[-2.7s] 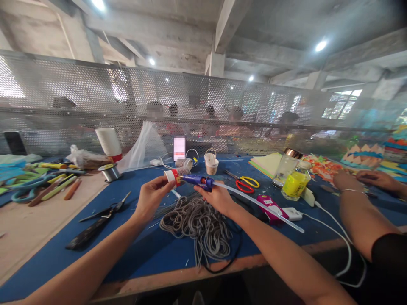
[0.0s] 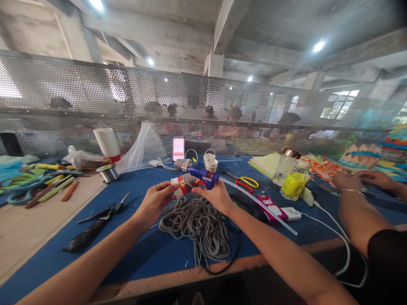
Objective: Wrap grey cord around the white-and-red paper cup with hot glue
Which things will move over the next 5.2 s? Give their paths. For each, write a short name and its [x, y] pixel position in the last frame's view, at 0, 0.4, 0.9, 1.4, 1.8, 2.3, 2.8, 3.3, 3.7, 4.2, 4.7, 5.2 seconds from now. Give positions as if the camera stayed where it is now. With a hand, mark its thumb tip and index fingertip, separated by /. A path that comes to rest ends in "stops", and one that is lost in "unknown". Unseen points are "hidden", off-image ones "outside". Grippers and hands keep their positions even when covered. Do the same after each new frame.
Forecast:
white-and-red paper cup: [182, 185] [182, 187] [183, 189] [187, 191] [190, 195] [192, 197] [192, 197] [191, 197] [191, 195] [191, 195] [191, 196] [193, 198]
left hand: [179, 186]/[180, 185] [180, 187]/[180, 186] [180, 187]/[180, 186] [186, 193]/[187, 192] [188, 197]/[190, 197] [190, 201]/[192, 200] stops
right hand: [194, 189]/[198, 183] [197, 187]/[198, 186] stops

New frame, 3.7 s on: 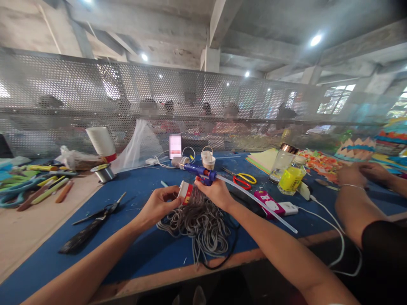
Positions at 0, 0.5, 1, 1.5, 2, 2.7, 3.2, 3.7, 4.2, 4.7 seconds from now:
white-and-red paper cup: [188, 193] [188, 193] [188, 194] [190, 196] [191, 199] [189, 187] [188, 183] [183, 183] [182, 183] [171, 176]
left hand: [186, 199]/[188, 200] [185, 199]/[187, 200] [185, 200]/[188, 200] [185, 201]/[189, 201] [186, 202]/[189, 202] [183, 194]/[186, 194] [183, 193]/[186, 187] [177, 186]/[181, 186] [178, 186]/[181, 184] [166, 177]/[168, 177]

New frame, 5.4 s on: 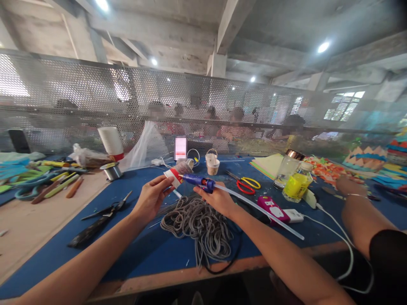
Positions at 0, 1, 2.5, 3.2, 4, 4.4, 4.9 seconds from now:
blue hot glue gun: [202, 182] [201, 182] [202, 181] [202, 181] [208, 177] [215, 169] [227, 174]
right hand: [196, 189]/[200, 191] [197, 189]/[202, 190] [197, 188]/[202, 191] [197, 188]/[202, 191] [199, 185]/[200, 190] [210, 175]/[211, 174] [228, 181]/[231, 175]

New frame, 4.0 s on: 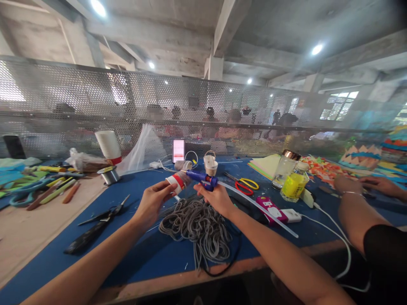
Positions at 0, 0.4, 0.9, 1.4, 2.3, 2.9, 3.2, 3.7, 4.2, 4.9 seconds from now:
white-and-red paper cup: [179, 180] [181, 182] [179, 181] [182, 183] [184, 182] [185, 182] [183, 181] [185, 186] [188, 192] [191, 195]
blue hot glue gun: [205, 180] [212, 171] [225, 175] [221, 180] [227, 182] stops
left hand: [177, 185]/[178, 183] [175, 184]/[175, 185] [173, 184]/[173, 184] [176, 185]/[177, 186] [178, 186]/[178, 185] [180, 188]/[180, 187] [181, 187]/[181, 185] [182, 191]/[184, 188] [188, 196]/[189, 194] [189, 199]/[191, 197]
right hand: [197, 187]/[198, 192] [208, 177]/[209, 176] [226, 182]/[230, 177] [223, 185]/[227, 179] [188, 198]/[191, 193] [193, 192]/[196, 193] [195, 192]/[194, 187] stops

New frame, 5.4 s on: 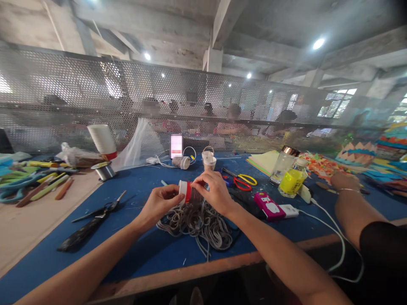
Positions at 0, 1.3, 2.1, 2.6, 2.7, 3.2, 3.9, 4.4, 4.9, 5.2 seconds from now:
white-and-red paper cup: [189, 191] [190, 194] [191, 195] [192, 193] [190, 188] [185, 185] [185, 187] [177, 178] stops
blue hot glue gun: [226, 178] [226, 178] [226, 178] [226, 178] [226, 178] [226, 178] [226, 178] [220, 177] stops
left hand: [186, 195]/[189, 195] [186, 199]/[189, 198] [186, 199]/[190, 199] [186, 195]/[188, 196] [184, 194]/[185, 192] [178, 185]/[181, 186] [180, 187]/[184, 187] [172, 180]/[174, 181] stops
right hand: [194, 185]/[195, 185] [195, 183]/[196, 184] [195, 183]/[196, 185] [203, 173]/[197, 179] [205, 172]/[198, 174] [197, 180]/[194, 174] [197, 182]/[197, 182] [207, 172]/[207, 174] [220, 178]/[223, 177] [224, 182]/[226, 177]

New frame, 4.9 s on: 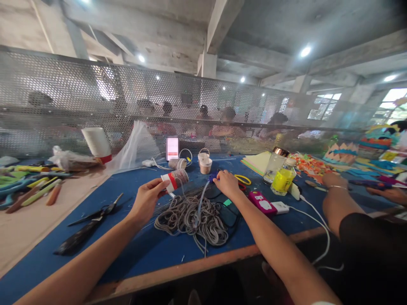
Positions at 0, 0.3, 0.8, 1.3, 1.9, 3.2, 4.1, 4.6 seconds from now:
blue hot glue gun: [213, 177] [214, 178] [214, 176] [222, 160] [196, 177] [192, 183] stops
right hand: [215, 179]/[219, 177] [219, 182]/[221, 178] [219, 180]/[221, 175] [217, 163]/[216, 162] [192, 185]/[193, 186] [189, 190]/[194, 189] stops

